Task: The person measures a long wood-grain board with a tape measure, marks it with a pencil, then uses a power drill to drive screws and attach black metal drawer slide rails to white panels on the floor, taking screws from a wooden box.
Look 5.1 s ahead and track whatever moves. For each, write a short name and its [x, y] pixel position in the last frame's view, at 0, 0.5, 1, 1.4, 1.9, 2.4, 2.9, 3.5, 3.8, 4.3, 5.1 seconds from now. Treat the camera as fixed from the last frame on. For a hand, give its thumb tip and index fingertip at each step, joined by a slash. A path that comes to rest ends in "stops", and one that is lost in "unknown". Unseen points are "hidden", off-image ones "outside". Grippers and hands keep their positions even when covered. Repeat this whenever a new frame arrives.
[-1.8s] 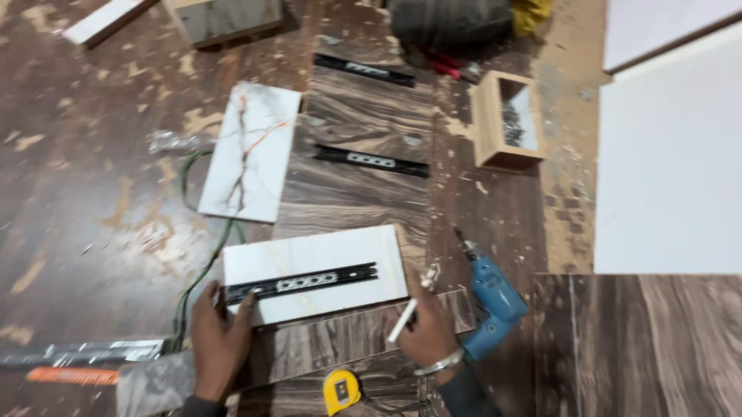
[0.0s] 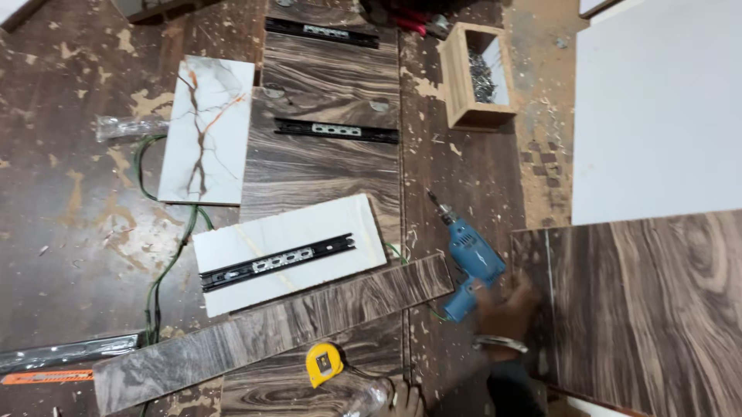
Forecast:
marble-sided wooden box of screws: [156, 6] [156, 6] [156, 6] [156, 6] [156, 6] hidden hidden outside outside [10, 131] [4, 283]
red-handled pliers: [415, 21] [415, 21] [417, 34] [417, 38] [425, 92] stops
small half-round metal bracket: hidden hidden hidden hidden [442, 122] [290, 281] [281, 285] stops
right hand: [488, 282]/[520, 267] [408, 123]/[421, 95] [432, 33]/[454, 7] [438, 51]/[441, 52] [443, 125]/[451, 128] [306, 274]/[306, 266] [373, 243]/[376, 228] [291, 208]/[263, 155] [295, 194]/[258, 150] [285, 211]/[259, 145] [482, 269]/[496, 256]

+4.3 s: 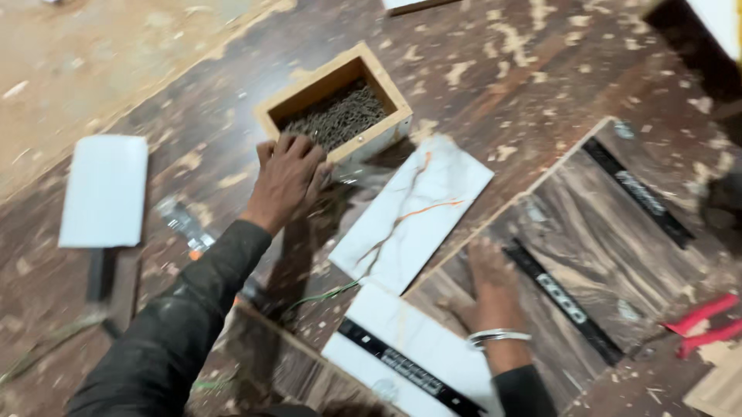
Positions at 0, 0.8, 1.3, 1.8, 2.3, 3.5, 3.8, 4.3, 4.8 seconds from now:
marble-sided wooden box of screws: [336, 114] [232, 215] [236, 235] stops
small half-round metal bracket: [387, 390] [387, 390] [387, 390] [387, 390] [387, 390] [387, 390] [387, 390] [387, 390] outside
left hand: [329, 165]/[318, 162] [235, 222]/[257, 194] [229, 192]/[220, 192] [176, 167]/[173, 177] [214, 212]/[226, 232] [374, 338]/[404, 326] [325, 332]/[348, 337] [342, 410]/[360, 391] outside
right hand: [441, 302]/[474, 236] outside outside outside outside outside outside outside outside

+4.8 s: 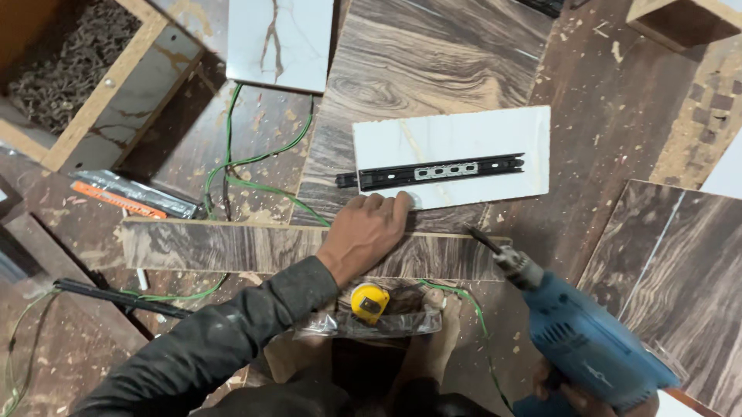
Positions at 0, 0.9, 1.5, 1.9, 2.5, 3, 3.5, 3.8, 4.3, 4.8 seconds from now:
blue power drill: [586, 342] [490, 295] [482, 300] [485, 301] [553, 297] [567, 291] [516, 279] [503, 275] [501, 270] [513, 269]
small half-round metal bracket: [413, 200] [396, 202] [396, 202] [396, 202] [396, 202] [393, 207] [385, 204] [386, 198] stops
small dark screw: hidden [355, 217] [359, 217] [364, 214] [423, 192] [428, 199] [396, 206] [394, 202] [393, 198] [395, 192]
left hand: [391, 217]/[395, 203] [341, 207]/[360, 206] [338, 209]/[349, 200] [345, 208]/[360, 209] [366, 224]/[370, 223] [380, 219]/[377, 209] [361, 219]/[366, 205] [362, 214]/[366, 203] [362, 210]/[365, 201] [363, 208]/[366, 199]
right hand: [564, 377]/[571, 339] [490, 331]/[513, 280] [483, 335]/[517, 286] [483, 335]/[519, 288] [554, 327]/[571, 272] [556, 330]/[569, 283] [510, 317]/[544, 251] [494, 308]/[528, 245] [492, 304]/[526, 241] [506, 309]/[538, 245]

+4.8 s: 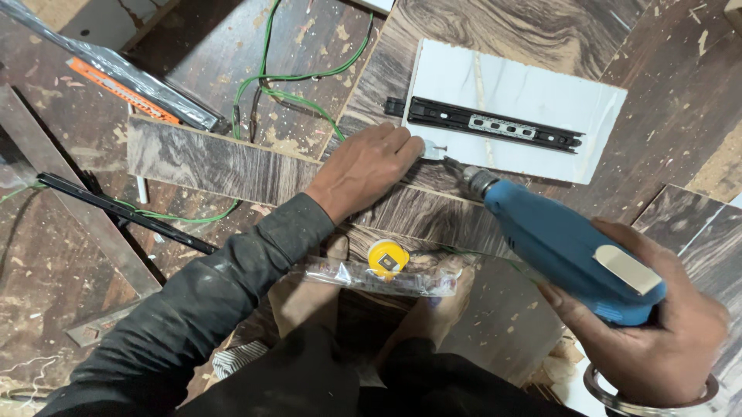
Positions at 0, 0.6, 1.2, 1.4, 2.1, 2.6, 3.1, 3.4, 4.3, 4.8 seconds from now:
blue power drill: [568, 251] [573, 281] [575, 291] [557, 287] [522, 285] [581, 287] [573, 266] [553, 262] [535, 254] [531, 253]
small dark screw: [441, 148] [432, 156] [424, 163] [422, 165] [409, 166] [464, 148] [449, 152] [437, 155] [432, 155] [430, 155]
left hand: [401, 159]/[407, 149] [434, 156]/[435, 153] [398, 114]/[409, 132] [406, 151]/[416, 152] [401, 154]/[411, 166] [433, 190]/[417, 175] [416, 162]/[411, 151] stops
right hand: [552, 291]/[604, 231] [558, 318]/[602, 273] [562, 325]/[608, 278] [546, 323]/[595, 273] [506, 330]/[560, 269] [570, 317]/[603, 259] [555, 299]/[597, 241] [533, 292]/[577, 231] [515, 283]/[558, 225] [512, 283]/[554, 227]

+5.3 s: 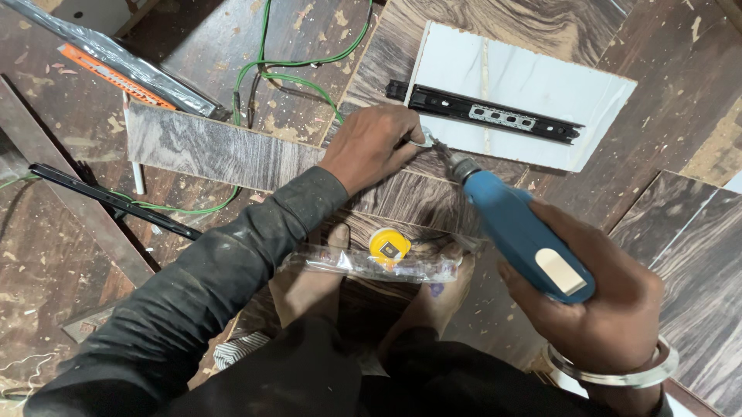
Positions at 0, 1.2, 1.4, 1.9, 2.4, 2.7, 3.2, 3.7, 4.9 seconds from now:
white panel with black drawer slide: [518, 98] [516, 91] [515, 89] [514, 83] [518, 77] [527, 68] stops
blue power drill: [522, 235] [524, 206] [509, 208] [497, 202] [487, 201] [533, 223] [538, 242] [526, 249] [526, 251]
small half-round metal bracket: [425, 138] [426, 123] [426, 122] [430, 117] [434, 110] [436, 101] [394, 142] [397, 142] hidden
small dark screw: [434, 140] [431, 126] [430, 124] hidden hidden hidden hidden hidden [401, 140]
left hand: [414, 148]/[409, 137] [416, 130]/[405, 119] [416, 131]/[406, 121] [416, 122]/[411, 112] [423, 114]/[415, 108] [425, 103]/[417, 95] [402, 148]/[387, 134] [384, 133]/[395, 140] [388, 129]/[401, 142]
right hand: [502, 264]/[538, 202] [513, 240]/[539, 170] [503, 249]/[521, 168] [507, 277]/[495, 174] [496, 269]/[484, 177] [530, 263]/[548, 200] [528, 276]/[554, 220] [511, 283]/[546, 226] [523, 281]/[546, 226]

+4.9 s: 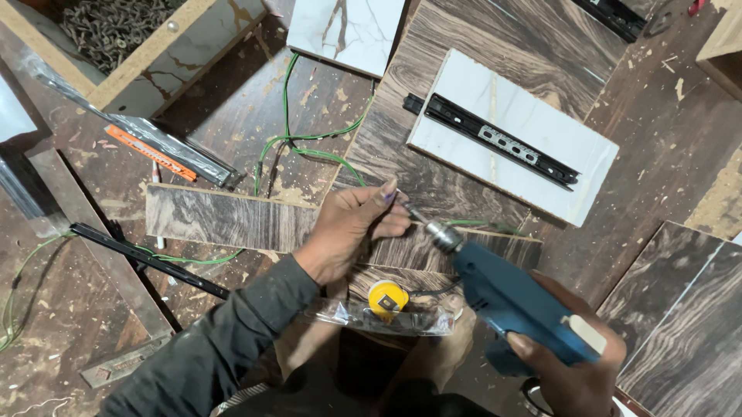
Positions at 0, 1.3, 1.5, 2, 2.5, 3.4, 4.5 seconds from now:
white panel with black drawer slide: [511, 137] [511, 137] [511, 137] [511, 137] [511, 137] [519, 130] [523, 119]
blue power drill: [522, 307] [580, 262] [578, 253] [570, 244] [563, 242] [502, 229] [510, 205]
small half-round metal bracket: hidden [433, 160] [434, 158] [435, 155] [436, 156] [438, 153] [451, 136]
small dark screw: [399, 198] [446, 164] [446, 158] [444, 154] [441, 155] hidden hidden
left hand: [387, 189]/[399, 199] [408, 158]/[419, 144] [411, 155]/[423, 140] [406, 152]/[420, 136] [412, 151]/[419, 139] [419, 146]/[423, 136] [431, 134]/[436, 122]
right hand: [519, 339]/[541, 282] [565, 303]/[580, 239] [568, 294]/[591, 222] [562, 287]/[588, 218] [555, 283]/[577, 217] [508, 299]/[499, 197] [522, 284]/[504, 175]

